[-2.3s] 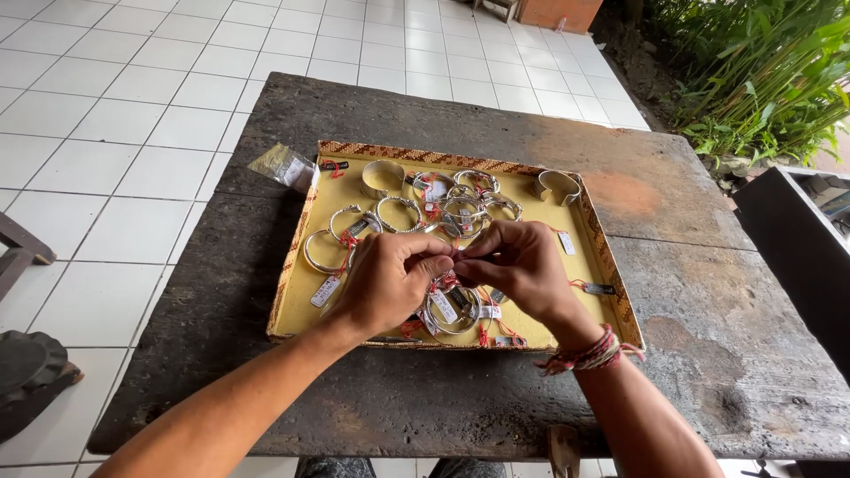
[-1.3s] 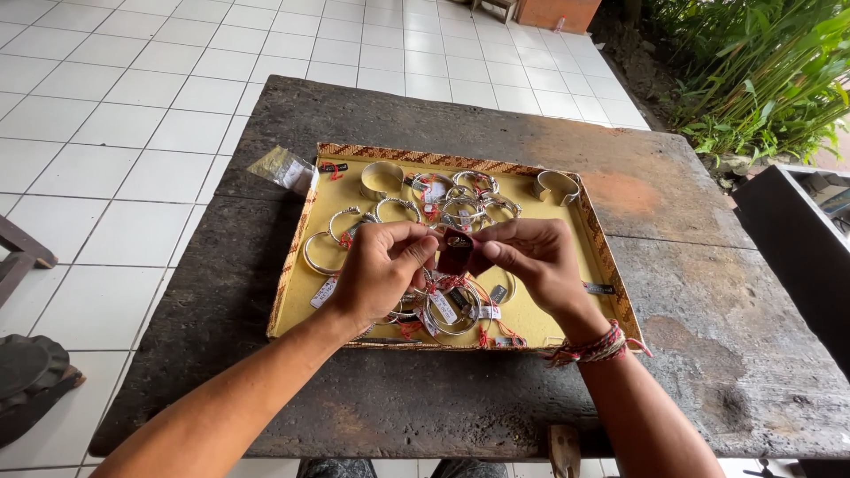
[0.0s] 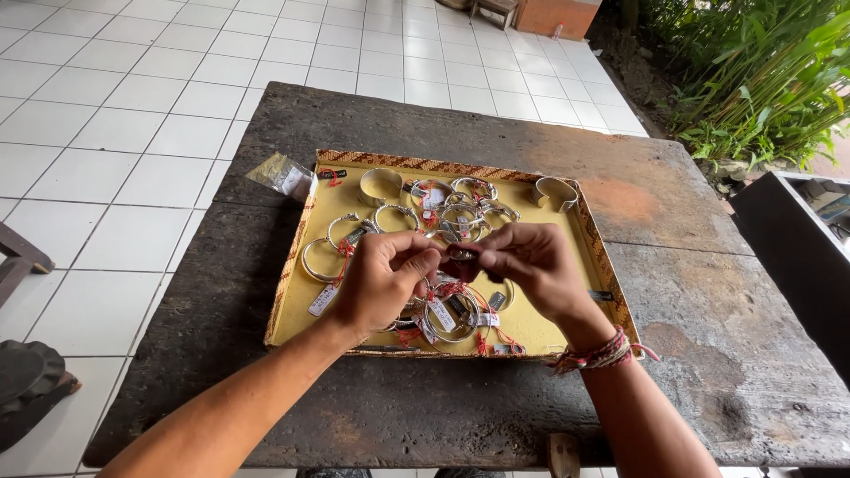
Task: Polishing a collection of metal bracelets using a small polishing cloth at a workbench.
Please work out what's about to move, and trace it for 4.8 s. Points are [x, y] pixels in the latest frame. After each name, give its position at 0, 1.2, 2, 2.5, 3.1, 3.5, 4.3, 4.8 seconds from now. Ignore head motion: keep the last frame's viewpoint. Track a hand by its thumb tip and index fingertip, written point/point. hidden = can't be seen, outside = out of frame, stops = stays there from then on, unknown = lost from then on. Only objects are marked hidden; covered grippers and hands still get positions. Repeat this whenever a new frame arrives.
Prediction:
silver twisted bangle with tag: [450, 256] [441, 253] [447, 247] [449, 252] [446, 243] [444, 251] [440, 241] [443, 241]
left hand: [436, 251]/[444, 256] [443, 253]/[447, 268] [432, 239]/[438, 262] [443, 246]/[442, 273] [431, 237]/[438, 264] [444, 252]/[448, 275] [448, 254]/[438, 280] [415, 231]/[430, 261]
right hand: [475, 257]/[474, 258] [462, 268]/[462, 253] [472, 264]/[470, 260] [464, 266]/[467, 257] [476, 250]/[470, 248] [463, 261]/[466, 249] [453, 265]/[450, 265] [459, 262]/[462, 255]

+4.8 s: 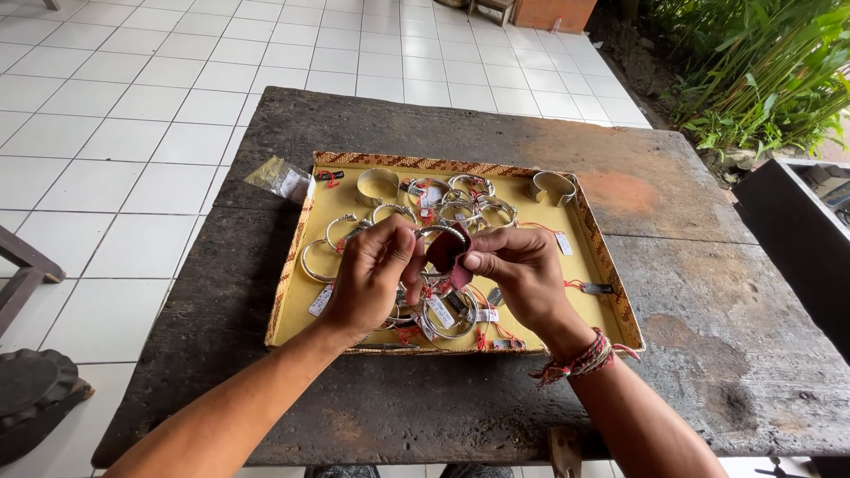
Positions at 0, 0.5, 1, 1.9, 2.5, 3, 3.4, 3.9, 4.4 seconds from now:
left hand: [408, 230]/[424, 259] [431, 242]/[430, 274] [442, 244]/[445, 280] [443, 247]/[443, 281] [391, 215]/[406, 241] [417, 234]/[426, 264] [426, 246]/[435, 275] [428, 248]/[438, 277] [397, 223]/[417, 251]
right hand: [454, 260]/[456, 252] [458, 251]/[462, 252] [452, 246]/[451, 247] [442, 264]/[446, 262] [450, 255]/[452, 250] [459, 244]/[461, 240] [459, 246]/[462, 251] [460, 247]/[464, 256] [466, 245]/[465, 252]

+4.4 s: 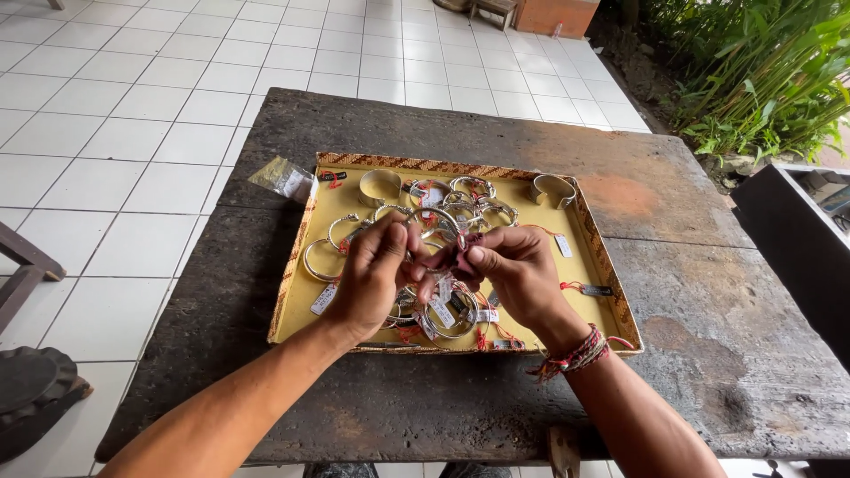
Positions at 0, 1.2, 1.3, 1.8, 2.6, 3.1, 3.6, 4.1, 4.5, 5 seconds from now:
silver twisted bangle with tag: [432, 238] [430, 230] [432, 233] [449, 238] [448, 251] [448, 247] [448, 248] [442, 253] [443, 258] [447, 261]
small maroon polishing cloth: [464, 258] [481, 219] [455, 240] [477, 241] [460, 248] [467, 242] [464, 248] [452, 265] [453, 261] [457, 275]
left hand: [399, 223]/[418, 251] [392, 218]/[410, 239] [394, 221]/[414, 242] [431, 247]/[444, 242] [436, 251]/[437, 259] [431, 247]/[430, 257] [433, 245]/[434, 260] [449, 257]/[442, 273] [440, 252]/[436, 273] [446, 257]/[438, 278]
right hand: [467, 246]/[465, 253] [512, 216]/[490, 221] [482, 234]/[464, 239] [478, 242]/[475, 243] [468, 253]/[460, 247] [485, 240]/[466, 253] [476, 253]/[467, 246] [451, 259]/[446, 261] [457, 258]/[456, 256] [453, 269]/[447, 265]

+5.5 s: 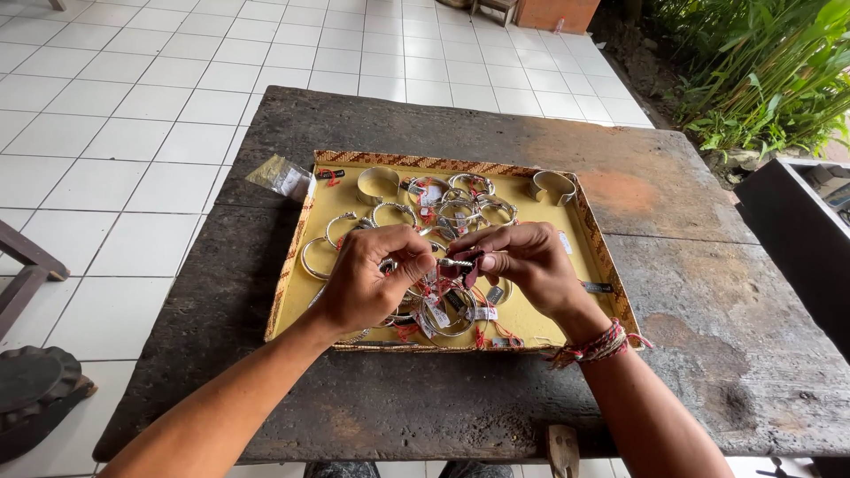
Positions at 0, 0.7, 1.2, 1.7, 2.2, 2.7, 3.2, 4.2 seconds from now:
small maroon polishing cloth: [464, 266] [455, 272] [460, 258] [455, 252] [451, 260] [452, 257] [447, 265] [450, 251]
right hand: [472, 261]/[468, 263] [451, 266]/[447, 266] [462, 257]/[459, 258] [461, 250]/[456, 249] [448, 252]/[442, 254] [458, 254]/[455, 252] [440, 260]/[437, 263] [456, 252]/[454, 245]

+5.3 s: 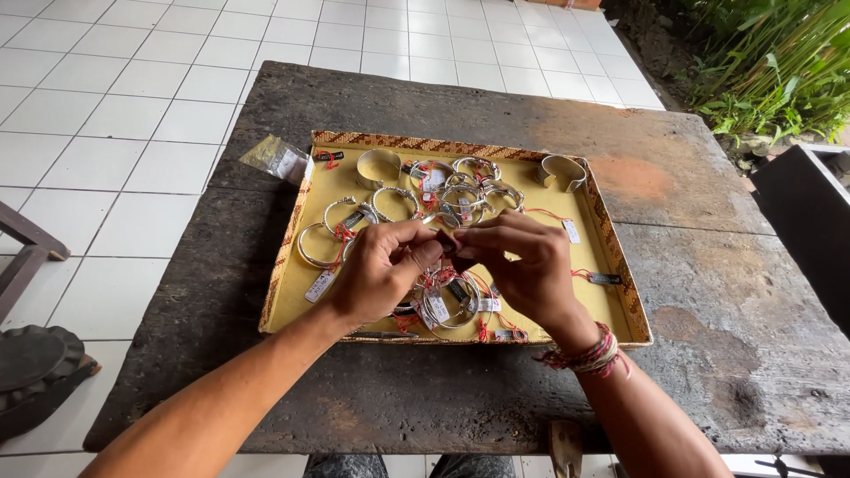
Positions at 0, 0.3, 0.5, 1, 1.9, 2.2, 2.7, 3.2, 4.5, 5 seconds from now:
silver twisted bangle with tag: [436, 234] [446, 230] [444, 228] [438, 229] [446, 231] [454, 229] [453, 227] [446, 228] [449, 231] [452, 232]
small maroon polishing cloth: [452, 247] [460, 234] [457, 224] [454, 244] [458, 225] [454, 219] [457, 222] [463, 228] [466, 239] [467, 237]
left hand: [443, 240]/[443, 262] [429, 229]/[428, 255] [430, 229]/[427, 256] [437, 237]/[437, 266] [430, 232]/[431, 261] [437, 238]/[440, 268] [441, 241]/[443, 273] [427, 230]/[430, 265] [433, 231]/[426, 265] [437, 237]/[431, 269]
right hand: [459, 239]/[454, 242] [471, 233]/[464, 233] [472, 232]/[466, 223] [461, 235]/[455, 230] [472, 233]/[468, 216] [460, 233]/[459, 227] [454, 233]/[459, 234] [461, 233]/[464, 235] [476, 246]/[480, 238] [468, 243]/[473, 239]

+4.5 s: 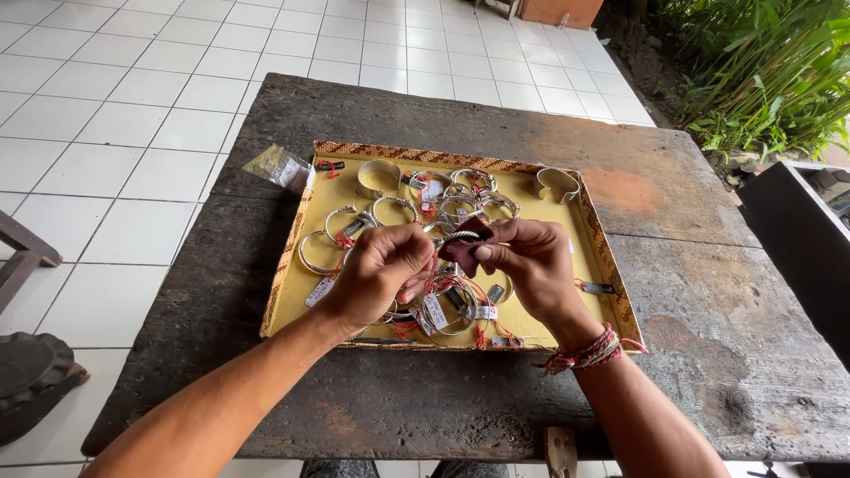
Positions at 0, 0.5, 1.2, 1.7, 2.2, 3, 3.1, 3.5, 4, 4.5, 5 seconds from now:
silver twisted bangle with tag: [450, 239] [452, 240] [452, 242] [453, 244] [452, 246] [434, 249] [437, 250] stops
small maroon polishing cloth: [465, 247] [467, 245] [467, 252] [466, 251] [465, 254] [460, 267] stops
left hand: [434, 239]/[427, 272] [438, 245]/[432, 276] [438, 244]/[432, 275] [436, 245]/[431, 276] [438, 246]/[433, 275] [448, 253]/[440, 287] [447, 256]/[440, 289] [446, 250]/[440, 285] [455, 252]/[448, 284] [448, 251]/[444, 283] [446, 248]/[442, 280]
right hand: [475, 254]/[479, 247] [467, 251]/[473, 247] [469, 247]/[469, 247] [467, 252]/[470, 253] [468, 256]/[473, 254] [453, 262]/[455, 266] [453, 265]/[462, 264] [459, 253]/[453, 264] [456, 262]/[453, 266] [452, 267]/[451, 263] [458, 261]/[452, 259]

